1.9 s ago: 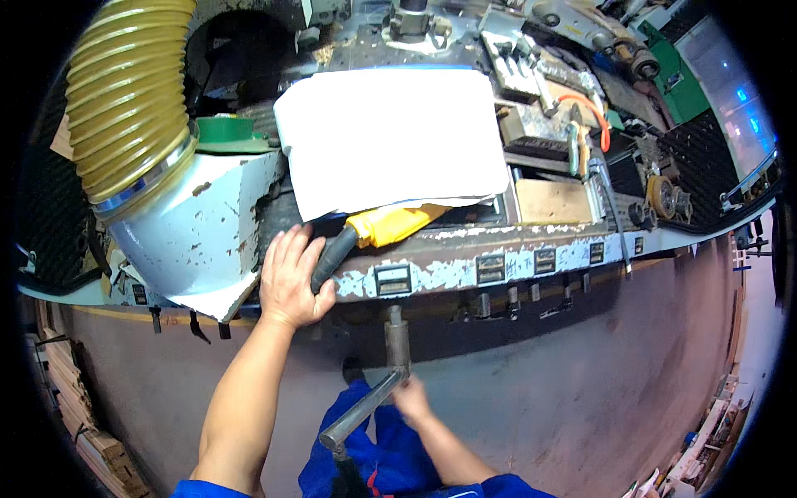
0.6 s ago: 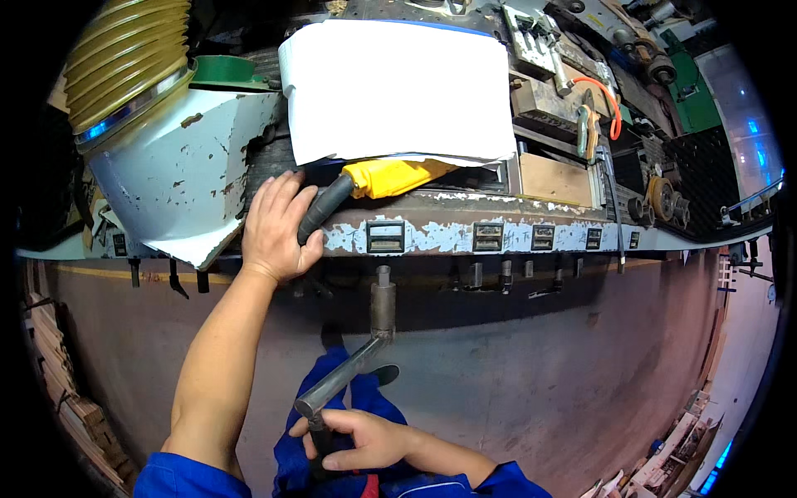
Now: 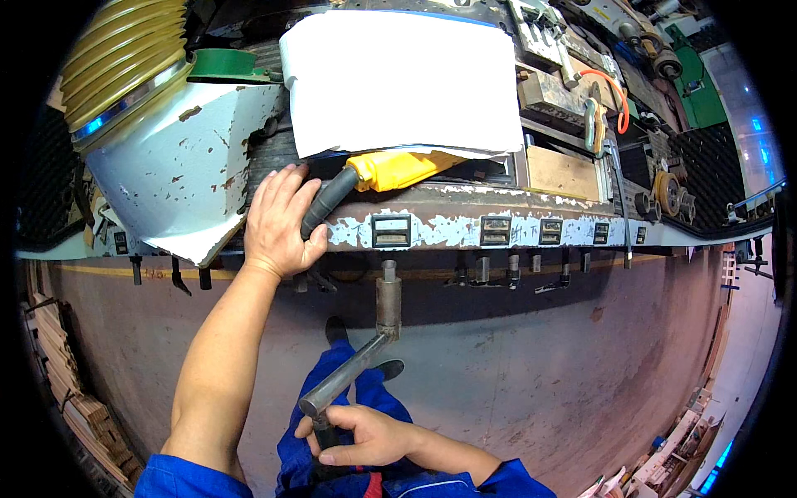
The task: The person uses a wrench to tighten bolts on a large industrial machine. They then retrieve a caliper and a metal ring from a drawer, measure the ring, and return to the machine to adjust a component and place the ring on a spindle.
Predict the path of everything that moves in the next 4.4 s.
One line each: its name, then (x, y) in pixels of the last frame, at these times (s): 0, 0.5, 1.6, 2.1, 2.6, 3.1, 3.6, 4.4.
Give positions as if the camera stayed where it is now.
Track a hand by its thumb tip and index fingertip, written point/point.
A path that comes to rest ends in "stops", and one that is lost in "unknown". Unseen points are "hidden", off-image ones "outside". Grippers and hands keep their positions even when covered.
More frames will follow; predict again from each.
metal crank wrench with black grip: (352, 367) (352, 366) (354, 368) (362, 368) (366, 369) (348, 364) (338, 363) (385, 325)
right hand: (322, 457)/(300, 433) (323, 457)/(299, 432) (329, 458)/(318, 442) (342, 460)/(333, 447) (349, 461)/(341, 448) (304, 447)/(301, 436) (287, 439)/(288, 426) (357, 326)/(366, 321)

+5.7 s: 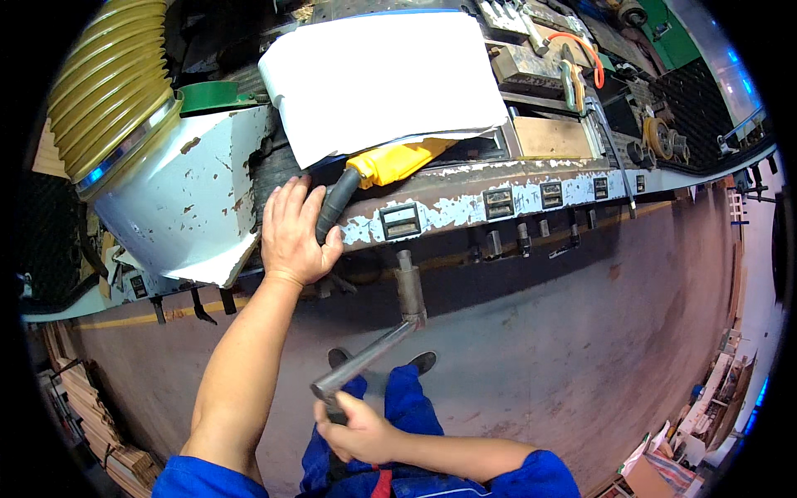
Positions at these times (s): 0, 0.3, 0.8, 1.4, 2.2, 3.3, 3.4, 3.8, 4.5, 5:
metal crank wrench with black grip: (371, 354) (365, 330) (375, 324) (373, 324) (375, 324) (472, 312) (473, 313) (471, 313) stops
right hand: (321, 428)/(321, 419) (306, 362)/(311, 351) (329, 344)/(338, 336) (327, 341)/(335, 332) (329, 342)/(337, 334) (524, 321)/(528, 316) stops

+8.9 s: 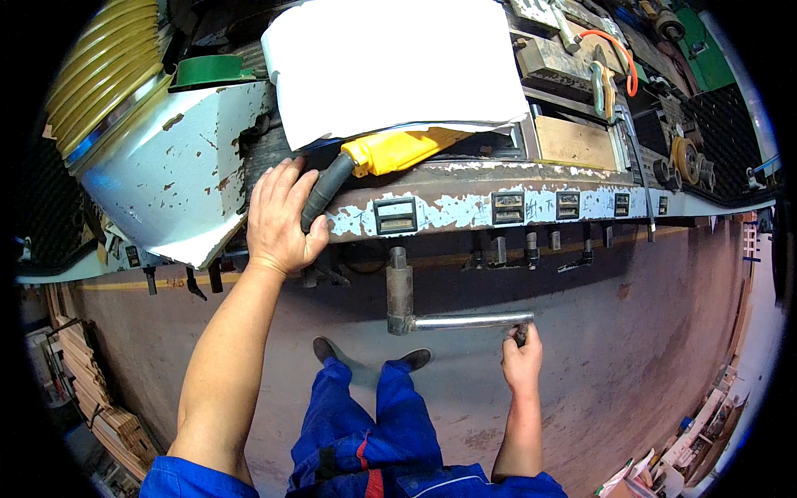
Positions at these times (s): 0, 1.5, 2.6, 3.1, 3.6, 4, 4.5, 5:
right hand: (509, 338)/(512, 335) (502, 335)/(505, 329) (390, 290)/(398, 235) (393, 286)/(402, 229) stops

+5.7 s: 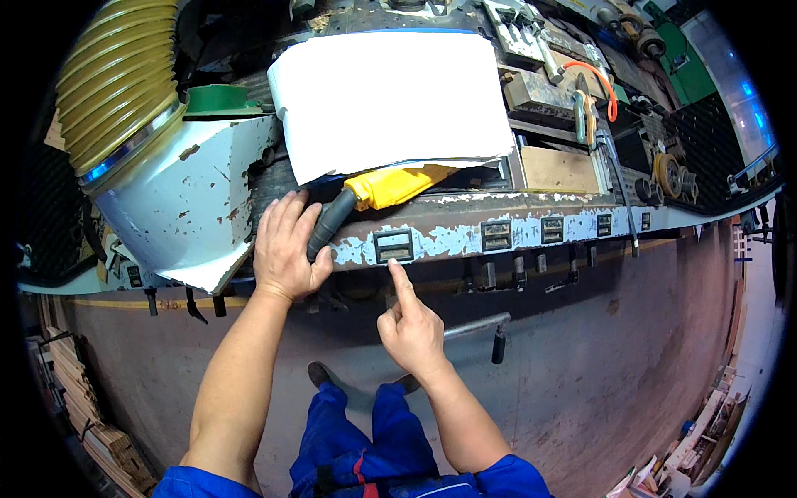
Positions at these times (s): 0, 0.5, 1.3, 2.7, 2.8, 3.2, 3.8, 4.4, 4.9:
left hand: (325, 248)/(316, 202) (321, 250)/(312, 205) (326, 256)/(313, 214) outside outside outside outside (411, 96)/(397, 48) (320, 240)/(305, 204)
right hand: (393, 312)/(400, 257) (436, 294)/(460, 251) (586, 204)/(613, 222) (582, 228)/(613, 232) (584, 229)/(613, 231) (585, 230)/(614, 230) (581, 224)/(612, 226) (587, 202)/(615, 221) (586, 198)/(613, 218)

